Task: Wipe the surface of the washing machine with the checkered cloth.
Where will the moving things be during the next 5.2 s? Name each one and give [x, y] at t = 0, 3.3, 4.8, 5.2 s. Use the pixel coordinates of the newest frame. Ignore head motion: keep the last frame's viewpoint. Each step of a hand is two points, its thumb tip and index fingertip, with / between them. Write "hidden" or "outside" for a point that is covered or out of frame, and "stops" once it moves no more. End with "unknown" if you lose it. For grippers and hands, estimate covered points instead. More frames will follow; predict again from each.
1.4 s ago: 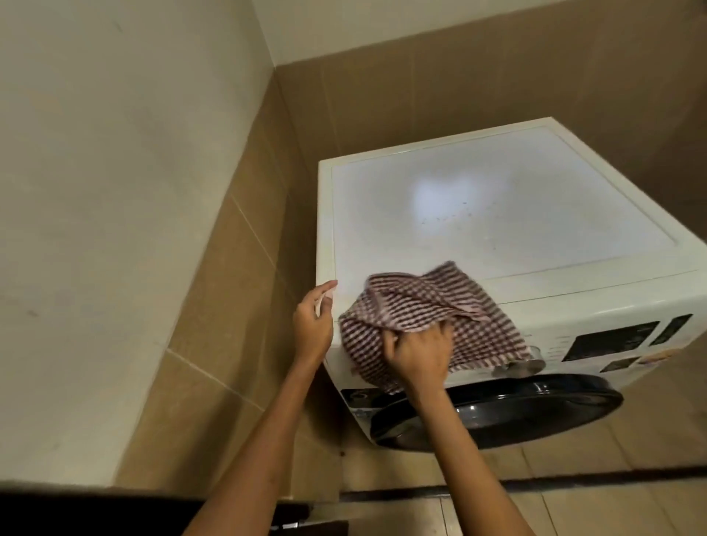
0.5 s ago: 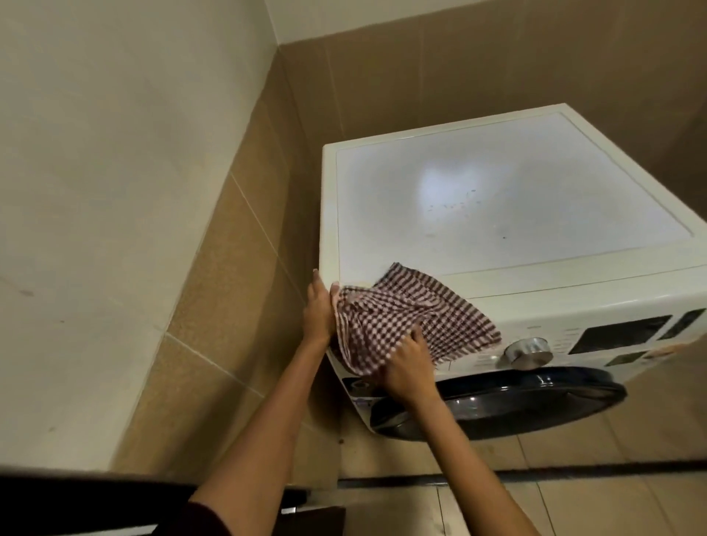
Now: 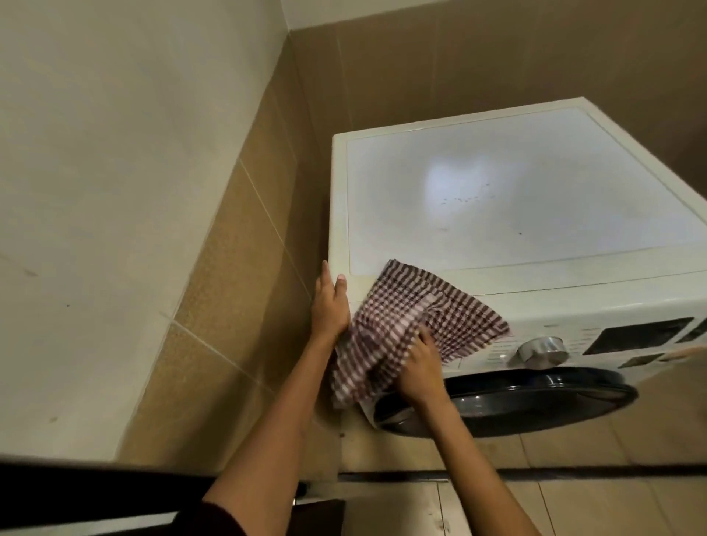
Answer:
maroon and white checkered cloth: [411, 323] [427, 322] [659, 311] [620, 314]
left hand: [341, 275]/[324, 260] [351, 241]/[379, 263] [515, 279]/[516, 282] [548, 282]/[548, 288]
right hand: [387, 354]/[384, 356] [381, 327]/[389, 318] [624, 311]/[674, 300] unknown

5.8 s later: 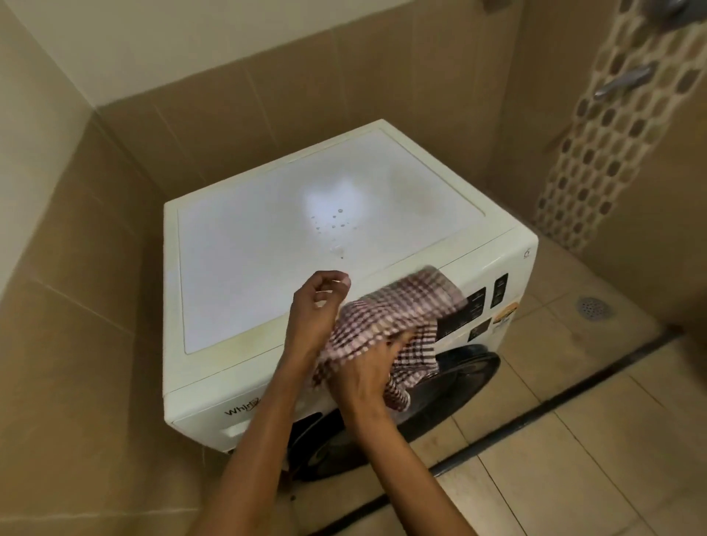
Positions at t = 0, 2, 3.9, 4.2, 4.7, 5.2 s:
maroon and white checkered cloth: [390, 326] hidden [241, 293] [239, 284] [296, 248] [283, 275]
left hand: [340, 276]/[345, 275] [421, 246]/[431, 243] [196, 284]/[181, 275] [199, 275]/[182, 269] [265, 236]/[253, 234] [186, 271]/[191, 261]

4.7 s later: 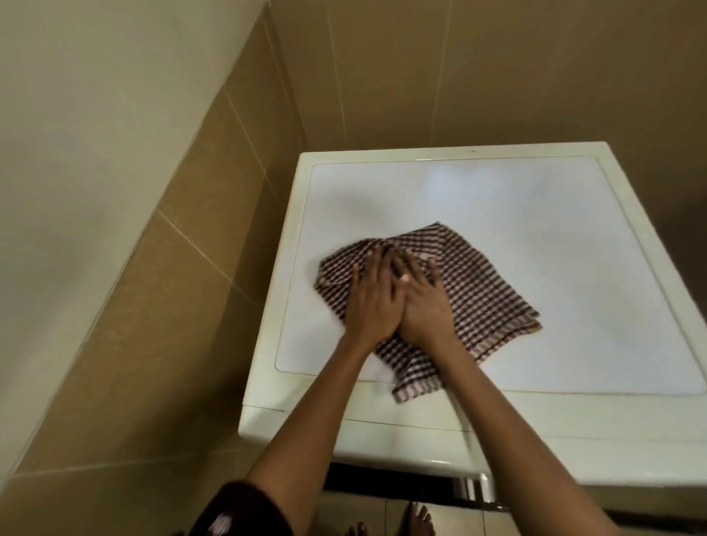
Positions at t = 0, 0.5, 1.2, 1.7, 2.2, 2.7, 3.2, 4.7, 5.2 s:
maroon and white checkered cloth: [429, 301] [400, 327] [381, 310] [351, 296] [347, 245] [376, 183] [438, 240] [633, 345] [664, 346]
left hand: [402, 278]/[384, 251] [303, 276]/[312, 266] [299, 277]/[309, 269] [255, 254]/[265, 245] [284, 209]/[293, 202] [299, 194]/[307, 187] [357, 201]/[365, 194] [470, 314]/[465, 289] [475, 314]/[466, 289]

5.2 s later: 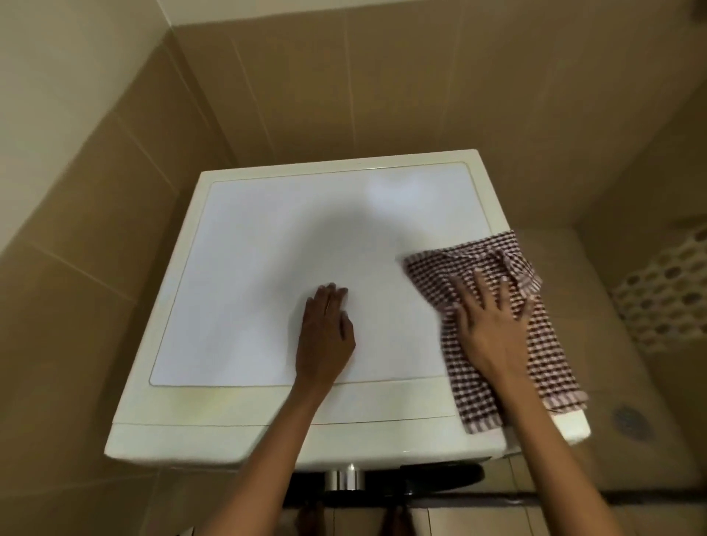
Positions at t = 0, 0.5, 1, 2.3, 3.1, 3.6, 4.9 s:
maroon and white checkered cloth: [499, 326] [502, 293] [428, 273] [463, 199] [422, 304] [503, 340] [701, 342]
left hand: [341, 313]/[340, 289] [379, 291]/[381, 267] [401, 254]/[377, 241] [471, 178]/[473, 157] [418, 283]/[398, 253] [530, 323]/[508, 283] [690, 304]/[680, 312]
right hand: [457, 303]/[455, 276] [450, 275]/[458, 250] [425, 249]/[412, 231] [475, 184]/[481, 167] [420, 287]/[413, 261] [525, 329]/[526, 296] outside/[705, 304]

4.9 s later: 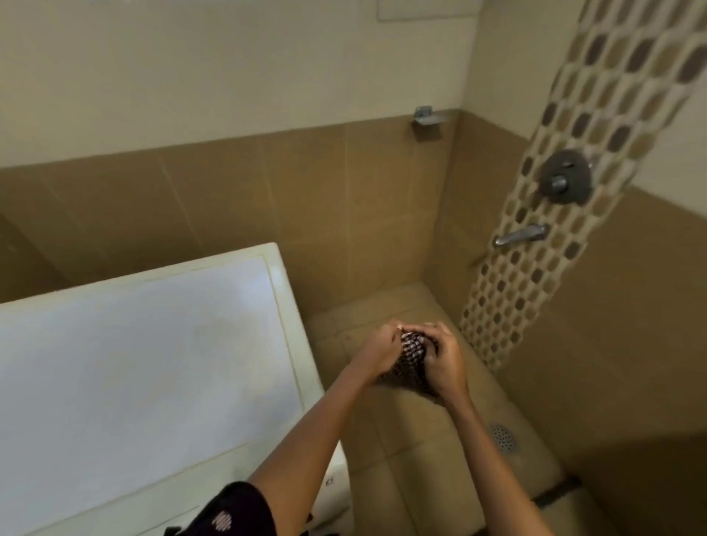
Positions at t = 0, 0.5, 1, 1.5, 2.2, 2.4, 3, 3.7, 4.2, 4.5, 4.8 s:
maroon and white checkered cloth: [412, 356] [450, 258] [460, 191] [453, 187] [495, 246] [490, 240] [467, 219] [494, 130] hidden outside [513, 25]
left hand: [397, 330]/[402, 336] [463, 206]/[465, 228] [468, 126]/[479, 128] [433, 92]/[415, 122] [361, 164]/[362, 172] [332, 195]/[349, 163] [322, 146]/[341, 117] [300, 50]/[302, 46] unknown
right hand: [427, 343]/[402, 327] [500, 204]/[528, 190] [503, 207]/[466, 221] [572, 160]/[545, 171] [683, 167]/[648, 182] outside/[672, 183] [647, 202]/[651, 203] outside unknown

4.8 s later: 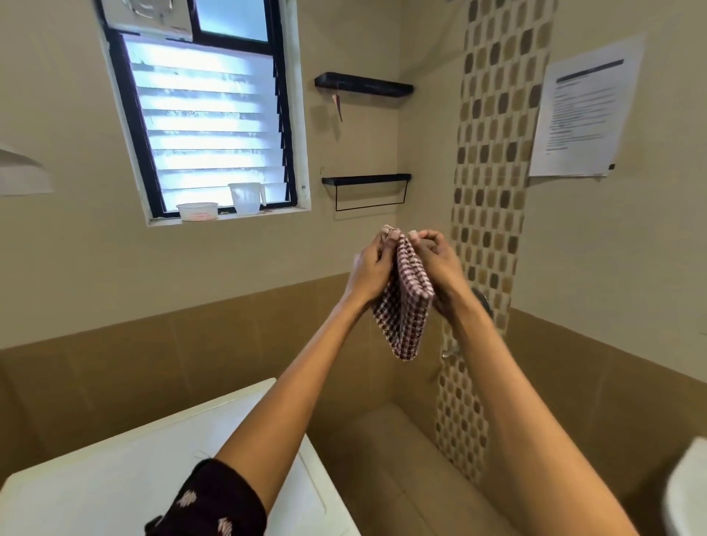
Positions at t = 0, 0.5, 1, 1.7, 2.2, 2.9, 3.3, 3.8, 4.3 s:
maroon and white checkered cloth: [404, 296] [401, 324] [444, 297] [430, 282] [401, 255] [370, 196] [352, 170] [346, 176] [344, 177]
left hand: [393, 233]/[400, 243] [390, 257]/[390, 272] [409, 290]/[422, 311] [423, 274]/[426, 259] [388, 258]/[388, 244] [363, 200]/[355, 191] [343, 172]/[344, 170] [338, 173]/[335, 174] [339, 177]/[334, 183]
right hand: [410, 236]/[411, 237] [409, 296]/[393, 277] [457, 293]/[464, 269] [442, 281]/[437, 293] [415, 258]/[407, 239] [382, 194]/[376, 186] [362, 168]/[357, 163] [356, 172]/[354, 172] [349, 173]/[352, 176]

